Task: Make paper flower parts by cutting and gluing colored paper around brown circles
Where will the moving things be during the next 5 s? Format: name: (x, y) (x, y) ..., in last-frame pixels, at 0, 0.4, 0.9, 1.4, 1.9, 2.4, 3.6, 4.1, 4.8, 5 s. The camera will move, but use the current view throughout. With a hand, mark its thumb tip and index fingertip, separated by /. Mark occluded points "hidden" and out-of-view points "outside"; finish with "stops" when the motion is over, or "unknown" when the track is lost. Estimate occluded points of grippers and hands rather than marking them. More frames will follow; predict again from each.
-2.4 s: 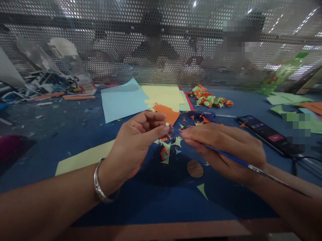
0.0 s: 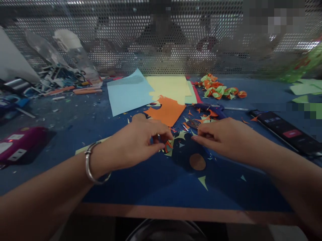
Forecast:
orange and blue paper flower: (167, 145) (167, 145) (168, 146) (177, 133) (180, 130) (184, 125) (182, 123) (182, 128) (183, 134) (183, 134)
left hand: (162, 143)/(174, 144) (169, 138)/(173, 140) (167, 140)/(172, 143) (172, 129)/(175, 128) (175, 127)/(176, 110) (184, 134)/(182, 123) (186, 131)/(180, 121) (183, 137)/(182, 126) (183, 145)/(185, 137) (181, 142)/(186, 137)
right hand: (195, 137)/(210, 143) (193, 134)/(203, 141) (190, 137)/(197, 144) (189, 133)/(188, 135) (187, 131)/(186, 135) (191, 124)/(191, 128) (191, 126)/(189, 131) (188, 131)/(187, 136) (188, 136)/(183, 137) (189, 138)/(185, 139)

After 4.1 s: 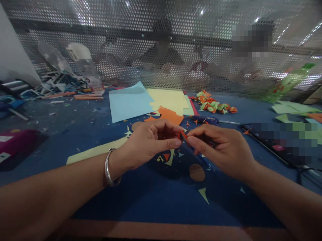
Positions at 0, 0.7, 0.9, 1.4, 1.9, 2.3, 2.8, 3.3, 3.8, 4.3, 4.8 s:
orange and blue paper flower: (184, 136) (185, 141) (185, 142) (183, 146) (183, 147) (182, 147) (180, 154) (176, 171) (185, 145) (186, 141) (183, 142)
left hand: (185, 144)/(183, 134) (185, 152)/(187, 145) (183, 150)/(187, 145) (180, 150)/(182, 146) (179, 150)/(180, 147) (182, 150)/(179, 140) (179, 150)/(178, 146) (174, 164)/(178, 160) (170, 133)/(171, 130) (177, 143)/(181, 142) (178, 145)/(178, 143)
right hand: (189, 139)/(188, 144) (189, 144)/(184, 145) (189, 146)/(186, 147) (188, 149)/(185, 151) (188, 149)/(186, 153) (188, 149)/(183, 151) (186, 155)/(182, 157) (183, 171)/(173, 171) (189, 147)/(183, 145) (191, 145)/(186, 143) (191, 145)/(185, 143)

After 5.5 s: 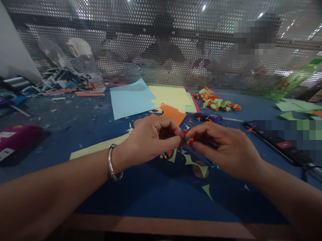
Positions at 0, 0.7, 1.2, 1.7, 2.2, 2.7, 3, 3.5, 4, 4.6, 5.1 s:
left hand: (180, 140)/(179, 140) (187, 143)/(182, 142) (184, 143)/(180, 142) (182, 146)/(180, 139) (180, 144)/(177, 140) (180, 142)/(176, 141) (179, 141)/(177, 143) (177, 143)/(181, 145) (175, 147)/(175, 147) (175, 143)/(178, 142) (172, 141)/(175, 144)
right hand: (193, 143)/(187, 141) (195, 143)/(190, 143) (194, 143)/(187, 143) (192, 144)/(185, 144) (192, 142)/(184, 140) (191, 143)/(180, 141) (191, 142)/(183, 140) (192, 140)/(184, 138) (189, 143)/(182, 141) (188, 140)/(182, 138) (186, 138)/(178, 139)

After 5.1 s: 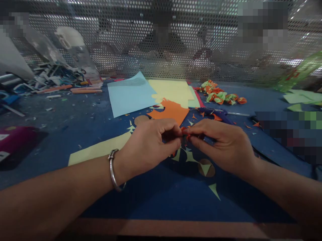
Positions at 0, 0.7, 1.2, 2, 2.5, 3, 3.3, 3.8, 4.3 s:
orange and blue paper flower: (186, 135) (188, 132) (188, 127) (186, 128) (184, 129) (185, 123) (191, 124) (135, 80) (178, 121)
left hand: (176, 140)/(180, 142) (179, 137)/(181, 142) (179, 130)/(180, 135) (178, 131)/(178, 134) (176, 133)/(177, 136) (180, 120)/(174, 122) (193, 120)/(179, 122) (144, 79)/(133, 84) (180, 119)/(170, 121)
right hand: (192, 136)/(183, 137) (193, 134)/(187, 135) (193, 128)/(186, 130) (191, 128)/(186, 132) (190, 130)/(184, 133) (185, 136)/(188, 124) (185, 135)/(187, 127) (193, 129)/(192, 130) (211, 119)/(226, 118)

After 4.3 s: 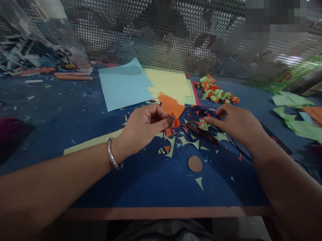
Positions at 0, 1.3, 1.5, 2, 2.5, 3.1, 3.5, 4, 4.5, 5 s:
orange and blue paper flower: (175, 123) (171, 117) (171, 116) (171, 117) (171, 117) (171, 118) (172, 117) (157, 99) (164, 109) (166, 110)
blue hot glue gun: (208, 111) (209, 105) (210, 104) (210, 104) (210, 103) (209, 104) (210, 103) (213, 107) (206, 111) (206, 112)
left hand: (176, 121)/(166, 122) (173, 124)/(164, 120) (172, 125)/(165, 120) (171, 125)/(164, 120) (171, 124)/(165, 120) (169, 126)/(165, 121) (170, 126)/(165, 121) (159, 103)/(150, 104) (165, 110)/(156, 110) (167, 113)/(159, 112)
right hand: (205, 119)/(218, 118) (212, 121)/(220, 111) (213, 120)/(222, 112) (215, 119)/(223, 113) (215, 118)/(223, 113) (215, 119)/(223, 114) (214, 118)/(223, 114) (215, 115)/(225, 111) (207, 116)/(215, 115) (163, 156)/(166, 153)

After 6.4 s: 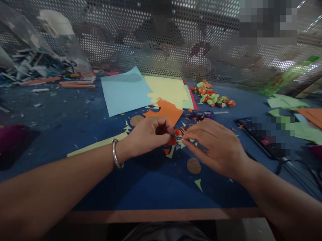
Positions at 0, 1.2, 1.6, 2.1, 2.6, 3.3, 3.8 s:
orange and blue paper flower: (175, 137) (177, 134) (179, 136) (179, 136) (178, 136) (176, 127) (181, 126)
left hand: (167, 138)/(170, 136) (180, 135)/(171, 133) (180, 138)/(173, 136) (179, 136)/(173, 137) (177, 139)/(171, 140) (173, 129)/(170, 129) (177, 129)/(175, 129)
right hand: (187, 141)/(184, 142) (188, 138)/(186, 130) (187, 137)/(184, 134) (189, 137)/(185, 138) (187, 138)/(184, 139) (186, 135)/(185, 134) (190, 129)/(188, 132)

